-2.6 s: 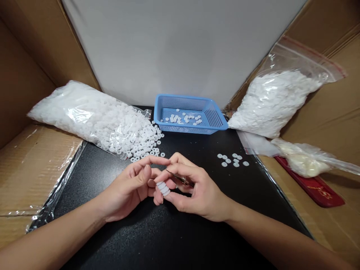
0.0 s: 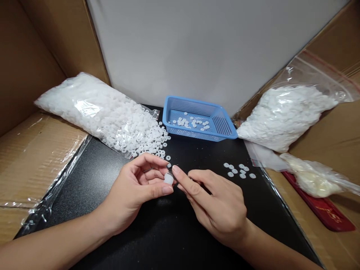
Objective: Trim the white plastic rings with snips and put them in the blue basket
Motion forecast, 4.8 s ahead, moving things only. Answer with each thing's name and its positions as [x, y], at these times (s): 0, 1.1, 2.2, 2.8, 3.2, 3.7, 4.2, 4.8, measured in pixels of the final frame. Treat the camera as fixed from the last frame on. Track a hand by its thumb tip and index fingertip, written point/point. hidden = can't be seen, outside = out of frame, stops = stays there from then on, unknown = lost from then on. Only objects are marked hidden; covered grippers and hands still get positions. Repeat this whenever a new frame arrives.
metal snips: [180, 178] [180, 180] [181, 182] [202, 181] [194, 194] [204, 163] [199, 186] [185, 197]
stack of white plastic rings: [169, 178] [169, 180] [169, 181] [173, 186] [176, 195] [176, 191] [174, 188] [172, 188]
left hand: [177, 189]/[165, 167] [176, 191]/[164, 170] [177, 193]/[166, 171] [178, 199]/[174, 171] [186, 209]/[178, 166] [184, 203]/[177, 159] [181, 201]/[172, 157] [181, 198]/[172, 159]
right hand: [185, 182]/[172, 168] [187, 184]/[173, 170] [192, 185]/[174, 172] [182, 177]/[184, 182] [182, 182]/[176, 193] [193, 160]/[194, 175] [179, 183]/[171, 183] [178, 189]/[172, 187]

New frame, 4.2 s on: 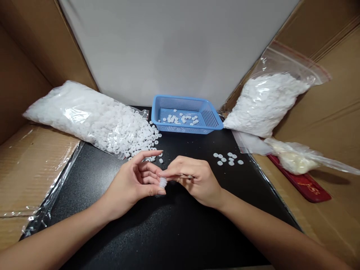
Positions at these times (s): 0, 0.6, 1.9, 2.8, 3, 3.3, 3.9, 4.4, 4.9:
metal snips: [184, 177] [173, 189] [181, 178] [181, 182] [178, 177] [164, 185] [164, 185] [191, 163] [169, 172]
stack of white plastic rings: [163, 182] [162, 182] [164, 185] [160, 181] [160, 180] [160, 180] [161, 178] [160, 180] [156, 175]
left hand: [169, 192]/[161, 154] [170, 190]/[161, 156] [167, 194]/[163, 153] [166, 186]/[161, 150] stops
right hand: [166, 177]/[159, 177] [166, 182]/[162, 181] [170, 175]/[168, 179] [169, 180]/[163, 181] [168, 177]/[163, 179] [165, 180]/[159, 180] [163, 182]/[163, 180] [181, 159]/[175, 163] [175, 174]/[162, 156]

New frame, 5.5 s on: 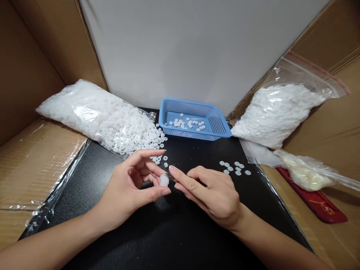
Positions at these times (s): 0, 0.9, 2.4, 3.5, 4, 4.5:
metal snips: [175, 178] [175, 181] [194, 115] [169, 161] [166, 153] [165, 157]
left hand: [172, 189]/[166, 153] [173, 192]/[170, 154] [144, 144]/[145, 151] [136, 140]/[139, 154] [136, 142]/[140, 155] [139, 143]/[142, 157]
right hand: [181, 182]/[169, 169] [181, 183]/[170, 171] [192, 113]/[183, 111] [165, 161]/[162, 160] [157, 154]/[156, 152] [158, 158]/[156, 154]

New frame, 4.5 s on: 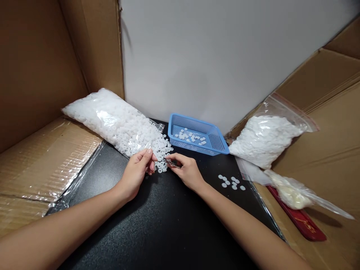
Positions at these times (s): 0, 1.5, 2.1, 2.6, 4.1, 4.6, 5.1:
metal snips: [174, 164] [192, 179] [195, 180] [199, 184] [201, 184] [198, 185] [197, 186]
stack of white plastic rings: hidden [176, 175] [179, 180] [181, 184] [184, 186] stops
left hand: [158, 147]/[157, 161] [175, 172]/[175, 178] [182, 171]/[184, 167] [188, 179]/[186, 172] [188, 182]/[188, 171] [187, 183]/[191, 172] [188, 183]/[191, 172]
right hand: [168, 164]/[165, 160] [172, 180]/[173, 171] [178, 187]/[174, 174] [178, 189]/[177, 178] [179, 193]/[182, 182] [179, 195]/[182, 184] [178, 196]/[184, 185]

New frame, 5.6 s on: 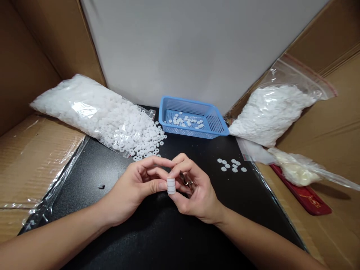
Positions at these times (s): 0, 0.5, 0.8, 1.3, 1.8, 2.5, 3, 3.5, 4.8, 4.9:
stack of white plastic rings: [171, 186] [171, 186] [171, 185] [171, 185] [169, 187] [170, 184] [169, 182] [169, 181] [167, 177] [167, 178]
left hand: [175, 182]/[176, 167] [175, 184]/[175, 169] [175, 183]/[174, 168] [175, 184]/[172, 168] [174, 180]/[172, 167] [161, 161]/[174, 167] [167, 168]/[172, 166] [173, 177]/[172, 165] [169, 176]/[162, 175] [169, 177]/[162, 175]
right hand: [166, 192]/[171, 182] [166, 192]/[172, 182] [166, 193]/[171, 181] [166, 195]/[171, 181] [165, 197]/[169, 182] [167, 194]/[170, 179] [164, 193]/[169, 177] [164, 187]/[170, 178] [172, 180]/[167, 175] [172, 180]/[166, 174]

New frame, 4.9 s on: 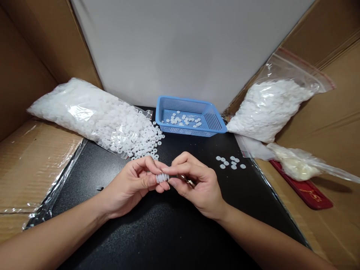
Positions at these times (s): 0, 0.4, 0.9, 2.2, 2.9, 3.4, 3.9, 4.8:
metal snips: [186, 180] [186, 180] [186, 181] [186, 178] [184, 169] [172, 175] [171, 180] [171, 173]
left hand: [165, 177]/[157, 176] [165, 180]/[160, 175] [166, 184]/[159, 179] [168, 189]/[165, 162] [168, 188]/[162, 160] [167, 184]/[162, 157] [168, 186]/[165, 157] [170, 188]/[163, 155]
right hand: [168, 180]/[162, 174] [169, 182]/[163, 174] [170, 180]/[170, 177] [168, 183]/[172, 177] [176, 173]/[176, 165] [177, 178]/[168, 172] [174, 183]/[164, 177] [177, 176]/[170, 171]

